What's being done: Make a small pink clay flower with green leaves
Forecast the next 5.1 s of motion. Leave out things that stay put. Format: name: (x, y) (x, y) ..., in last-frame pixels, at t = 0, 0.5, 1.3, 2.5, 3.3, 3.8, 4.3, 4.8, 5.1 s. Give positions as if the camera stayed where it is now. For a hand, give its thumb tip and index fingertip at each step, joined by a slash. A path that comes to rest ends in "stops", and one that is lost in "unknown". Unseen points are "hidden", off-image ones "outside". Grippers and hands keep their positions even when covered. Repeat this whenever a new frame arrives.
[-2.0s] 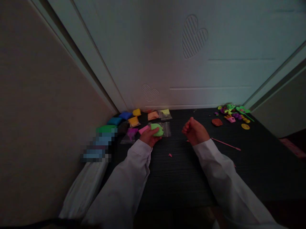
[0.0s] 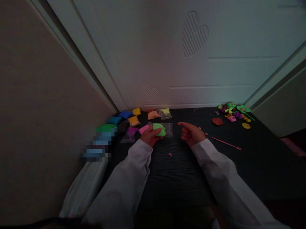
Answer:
left hand: (162, 130)/(161, 127) (166, 134)/(166, 130) (163, 132)/(164, 128) (162, 131)/(163, 127) (160, 128)/(159, 125) (161, 131)/(156, 123) (161, 131)/(157, 122) (162, 132)/(159, 124) (161, 133)/(160, 125)
right hand: (182, 123)/(179, 124) (175, 129)/(175, 131) (172, 133)/(173, 134) (171, 134)/(171, 135) (172, 133)/(171, 130) (179, 130)/(179, 124) (181, 123)/(180, 128) (177, 128)/(177, 126) (173, 133)/(175, 136)

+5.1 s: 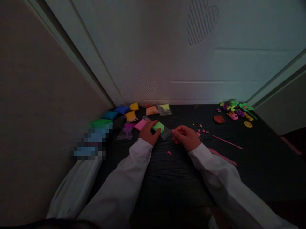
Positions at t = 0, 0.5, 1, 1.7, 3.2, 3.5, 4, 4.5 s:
right hand: (173, 131)/(175, 134) (179, 154)/(180, 152) (185, 156)/(182, 149) (185, 158)/(180, 153) (187, 157)/(180, 151) (186, 158)/(179, 151) (185, 157)/(179, 150) (187, 155)/(180, 148)

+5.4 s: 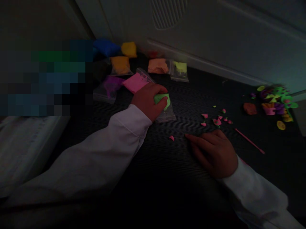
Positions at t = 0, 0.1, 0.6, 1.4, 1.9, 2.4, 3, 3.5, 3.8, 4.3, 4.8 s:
tiny green clay leaf: hidden hidden hidden (188, 137) (188, 135) (188, 136) (188, 136) (188, 136) (188, 136) (190, 136) (190, 118)
left hand: (166, 98)/(168, 95) (166, 99)/(168, 95) (166, 99)/(167, 94) (166, 99)/(168, 94) (166, 99)/(169, 94) (166, 99)/(169, 95) (166, 98)/(168, 95) (166, 99)/(169, 94) (166, 99)/(169, 94) (166, 99)/(168, 93) (173, 107)/(179, 96)
right hand: (194, 147)/(186, 136) (194, 147)/(186, 136) (197, 148)/(188, 138) (202, 144)/(195, 135) (194, 140)/(188, 133) (194, 139)/(188, 133) (193, 138)/(188, 134) (194, 137)/(190, 133) (192, 138)/(187, 133) (194, 139)/(190, 135) (194, 118)/(189, 117)

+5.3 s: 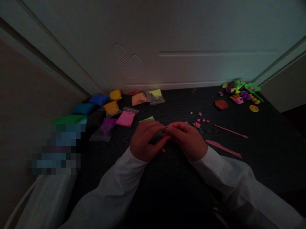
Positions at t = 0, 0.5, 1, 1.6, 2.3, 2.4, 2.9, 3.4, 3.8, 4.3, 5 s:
left hand: (165, 139)/(167, 128) (165, 139)/(168, 133) (166, 135)/(162, 120) (165, 134)/(163, 122) (164, 137)/(166, 125) (164, 137)/(167, 125) (164, 137)/(167, 125) (165, 138)/(166, 124) (167, 139)/(168, 130) (167, 139)/(169, 133) (166, 137)/(166, 135)
right hand: (170, 128)/(168, 128) (169, 129)/(167, 129) (170, 128)/(168, 127) (174, 132)/(167, 127) (170, 136)/(167, 132) (171, 135)/(168, 132) (172, 135)/(169, 132) (172, 132)/(171, 133) (169, 134)/(171, 136) (169, 135)/(171, 137) (170, 135)/(169, 135)

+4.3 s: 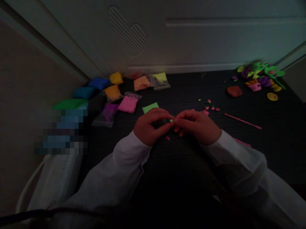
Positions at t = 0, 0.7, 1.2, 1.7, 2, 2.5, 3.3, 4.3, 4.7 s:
tiny green clay leaf: (171, 120) (170, 119) (169, 116) (168, 115) (167, 114) (171, 117) (170, 117) (169, 118) (171, 116)
small pink clay flower bud: (168, 138) (168, 138) (168, 138) (167, 139) (168, 134) (175, 115) (171, 117) (169, 118) (172, 115)
left hand: (171, 126)/(174, 120) (170, 124)/(170, 121) (168, 120)/(168, 118) (167, 118)/(167, 117) (167, 117)/(166, 116) (171, 119)/(171, 120) (171, 120)/(171, 122) (169, 119)/(170, 119) (172, 121)/(173, 117)
right hand: (174, 122)/(175, 124) (175, 122)/(173, 122) (177, 122)/(175, 123) (169, 142)/(170, 138) (171, 136)/(169, 135) (179, 117)/(174, 114) (175, 119)/(172, 116) (174, 120)/(171, 116) (175, 116)/(172, 115)

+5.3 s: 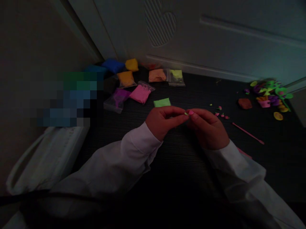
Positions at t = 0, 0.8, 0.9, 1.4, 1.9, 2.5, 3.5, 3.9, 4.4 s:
tiny green clay leaf: (186, 114) (186, 114) (187, 114) (187, 114) (193, 111) (188, 113) stops

